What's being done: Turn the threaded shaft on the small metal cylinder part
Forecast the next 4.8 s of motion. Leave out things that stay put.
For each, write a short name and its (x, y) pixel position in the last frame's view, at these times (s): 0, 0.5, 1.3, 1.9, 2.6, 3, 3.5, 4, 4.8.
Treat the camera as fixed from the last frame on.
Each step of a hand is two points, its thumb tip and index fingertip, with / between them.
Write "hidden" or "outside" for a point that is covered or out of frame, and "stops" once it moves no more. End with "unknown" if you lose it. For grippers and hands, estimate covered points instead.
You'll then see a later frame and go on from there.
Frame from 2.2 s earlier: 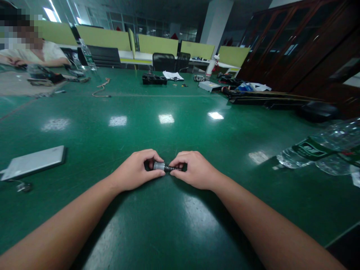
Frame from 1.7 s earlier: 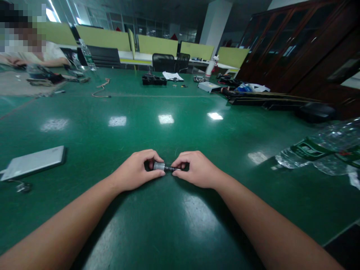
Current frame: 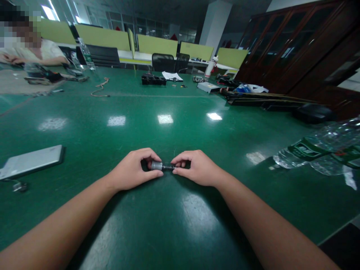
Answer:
small metal cylinder with shaft: (157, 166) (159, 166) (158, 166) (158, 166) (160, 165) (164, 164) (167, 163) (164, 163) (163, 166)
black coil spring: (174, 167) (172, 169) (171, 169) (172, 169) (176, 169) (181, 167) (185, 167) (192, 166) (175, 167)
left hand: (163, 173)/(161, 165) (163, 172)/(162, 165) (162, 172)/(161, 166) (163, 172)/(161, 165) (165, 171)/(162, 165) (170, 169)/(166, 165) (173, 169)/(168, 164) (170, 169)/(166, 165) (168, 174)/(166, 167)
right hand: (174, 171)/(170, 167) (171, 174)/(166, 169) (170, 173)/(167, 170) (172, 173)/(169, 170) (176, 172)/(173, 169) (181, 171)/(177, 168) (185, 171)/(181, 168) (193, 171)/(188, 168) (173, 171)/(170, 167)

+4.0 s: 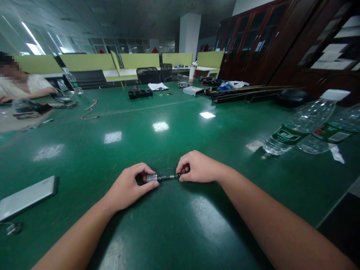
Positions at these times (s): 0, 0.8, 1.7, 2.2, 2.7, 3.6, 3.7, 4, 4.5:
black coil spring: (181, 175) (164, 179) (166, 180) (166, 180) (168, 179) (178, 177) (175, 177) (169, 179) (167, 179)
right hand: (182, 179)/(177, 177) (163, 183)/(159, 180) (166, 184)/(162, 181) (168, 184)/(165, 181) (170, 183)/(167, 180) (178, 182)/(174, 179) (176, 182)/(171, 178) (169, 183)/(165, 180) (166, 184)/(161, 181)

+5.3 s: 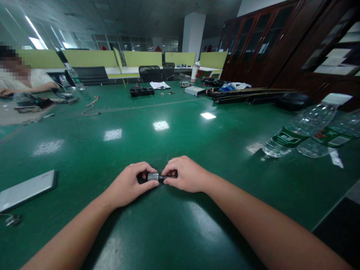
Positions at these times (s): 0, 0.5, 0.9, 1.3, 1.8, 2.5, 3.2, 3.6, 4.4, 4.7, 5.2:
black coil spring: (166, 178) (166, 178) (167, 177) (169, 177) (172, 176) (178, 172) (165, 178) (166, 177) (168, 178) (169, 178) (171, 177)
right hand: (166, 181)/(162, 179) (167, 182)/(163, 179) (168, 182)/(165, 179) (170, 181)/(166, 178) (173, 180)/(169, 177) (178, 177)/(174, 174) (165, 182)/(160, 178) (162, 182)/(159, 179) (169, 183)/(164, 180) (172, 182)/(165, 180) (175, 181)/(168, 180)

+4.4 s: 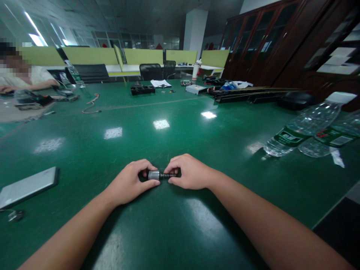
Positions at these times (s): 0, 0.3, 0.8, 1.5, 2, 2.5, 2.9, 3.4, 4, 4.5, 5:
black coil spring: (169, 175) (170, 176) (173, 175) (176, 174) (181, 171) (173, 175) (166, 175) (165, 175) (166, 176) (167, 176) (170, 175)
right hand: (170, 181)/(166, 178) (173, 180)/(166, 178) (176, 178)/(169, 177) (177, 178)/(170, 176) (183, 175)/(178, 172) (174, 178)/(171, 176) (166, 179)/(163, 176) (167, 178)/(161, 176) (168, 179)/(162, 176) (169, 179)/(164, 177) (172, 179)/(167, 176)

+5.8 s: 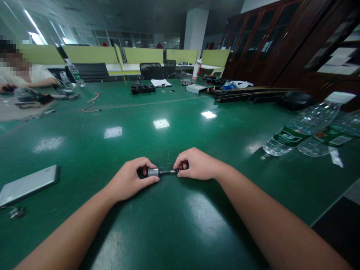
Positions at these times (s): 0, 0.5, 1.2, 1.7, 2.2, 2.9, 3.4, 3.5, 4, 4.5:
black coil spring: (179, 171) (180, 169) (167, 173) (166, 172) (167, 173) (169, 173) (173, 172) (173, 172) (182, 166) (180, 170)
right hand: (180, 175)/(174, 172) (181, 174)/(176, 170) (167, 176)/(163, 173) (167, 177)/(162, 174) (168, 177)/(163, 174) (171, 177)/(166, 175) (174, 176)/(170, 174) (174, 176)/(170, 173) (184, 169)/(179, 167) (181, 174)/(176, 171)

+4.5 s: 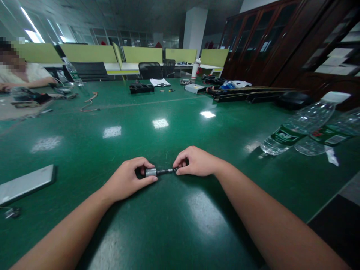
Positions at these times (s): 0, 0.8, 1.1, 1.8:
black coil spring: (177, 170) (164, 172) stops
right hand: (178, 173)/(174, 171) (164, 176)/(159, 173) stops

